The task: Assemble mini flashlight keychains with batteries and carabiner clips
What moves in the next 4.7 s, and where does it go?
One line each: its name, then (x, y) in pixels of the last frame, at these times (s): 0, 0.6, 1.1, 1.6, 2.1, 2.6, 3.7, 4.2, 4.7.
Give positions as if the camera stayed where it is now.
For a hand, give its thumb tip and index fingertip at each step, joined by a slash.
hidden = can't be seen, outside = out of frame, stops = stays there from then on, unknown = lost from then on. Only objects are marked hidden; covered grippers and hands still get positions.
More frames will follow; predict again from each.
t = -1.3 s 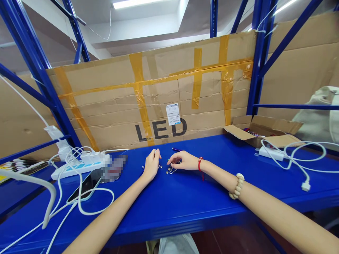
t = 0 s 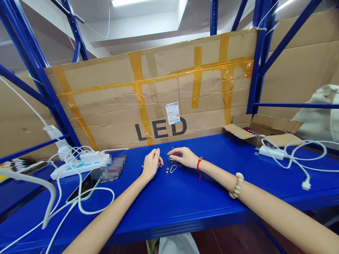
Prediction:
right hand: (170, 157)/(167, 156) (169, 161)/(166, 162) (170, 162)/(168, 163) (174, 155)/(171, 156) (174, 155)/(174, 158) (172, 156)/(171, 157) (186, 148)/(185, 148) (174, 152)/(174, 147) (173, 150)/(173, 147)

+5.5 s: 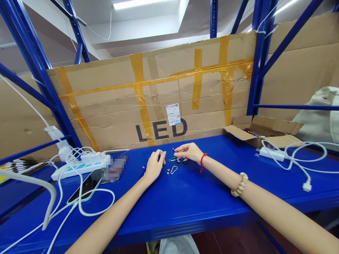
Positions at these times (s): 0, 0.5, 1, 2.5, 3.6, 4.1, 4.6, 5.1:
green mini flashlight body: hidden hidden (165, 153) (170, 161) stops
left hand: (166, 152)/(165, 161) (166, 152)/(165, 160) (169, 154)/(170, 156) (171, 162)/(176, 160) (170, 159)/(174, 157) (171, 160)/(172, 161) (171, 161)/(174, 162) (171, 161)/(175, 157)
right hand: (173, 156)/(173, 151) (174, 152)/(173, 151) (173, 150)/(172, 149) (172, 164)/(175, 162) (172, 158)/(173, 157) (171, 158)/(174, 158) (171, 159)/(175, 161) (170, 158)/(178, 163)

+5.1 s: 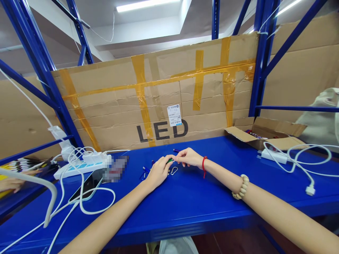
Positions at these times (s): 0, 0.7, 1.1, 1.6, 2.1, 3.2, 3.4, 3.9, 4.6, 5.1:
green mini flashlight body: (169, 161) (170, 160) (170, 158) (170, 157) (168, 159) (174, 168) (174, 169) (177, 166) (170, 163) (173, 166)
small silver button battery: hidden hidden hidden (172, 156) (170, 158) (177, 166) (177, 168) (180, 165) (174, 159) (177, 162)
left hand: (171, 162)/(176, 158) (171, 160)/(175, 157) (171, 159)/(175, 156) (170, 158)/(175, 154) (169, 159)/(175, 157) (175, 169)/(180, 168) (175, 170)/(178, 169) (174, 172)/(180, 168) (173, 162)/(175, 162) (176, 166)/(176, 168)
right hand: (170, 158)/(178, 163) (170, 157)/(179, 162) (170, 156)/(177, 160) (172, 157)/(173, 156) (169, 158)/(171, 157) (174, 169)/(179, 167) (175, 169)/(180, 168) (169, 175)/(177, 185) (174, 158)/(175, 161) (176, 162)/(179, 166)

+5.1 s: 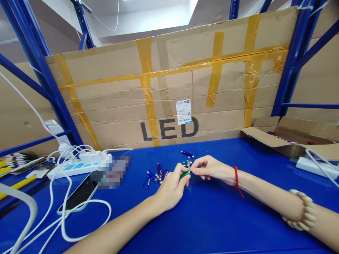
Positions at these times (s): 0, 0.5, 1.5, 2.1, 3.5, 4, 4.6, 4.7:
small silver button battery: (190, 169) (191, 172) hidden (188, 171) (191, 177) stops
left hand: (189, 175)/(189, 177) (188, 177)/(192, 175) (187, 174)/(191, 176) (187, 171)/(192, 172) (189, 177)/(192, 184) (189, 178)/(191, 185) (189, 178)/(192, 182) (190, 178)/(192, 182)
right hand: (189, 170)/(191, 174) (188, 173)/(192, 177) (185, 169)/(196, 176) (189, 171)/(188, 170) (191, 178)/(192, 174) stops

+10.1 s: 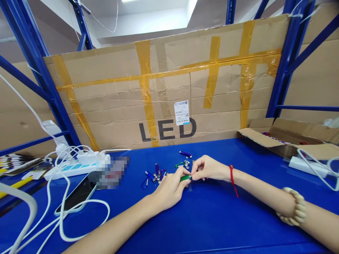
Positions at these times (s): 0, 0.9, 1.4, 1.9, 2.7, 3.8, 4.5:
green mini flashlight body: (185, 178) (186, 180) (185, 178) (185, 177) (182, 171) (183, 171) (173, 169)
small silver button battery: (191, 178) (191, 181) (190, 177) (190, 175) (188, 169) (190, 170) (186, 165)
left hand: (188, 179)/(191, 178) (189, 182)/(191, 182) (188, 180)/(191, 180) (189, 178)/(190, 179) (186, 172)/(189, 172) (187, 171)/(191, 172) (179, 164)/(180, 165)
right hand: (190, 178)/(192, 177) (190, 181)/(191, 182) (189, 177)/(192, 178) (188, 175)/(192, 175) (187, 169)/(189, 170) stops

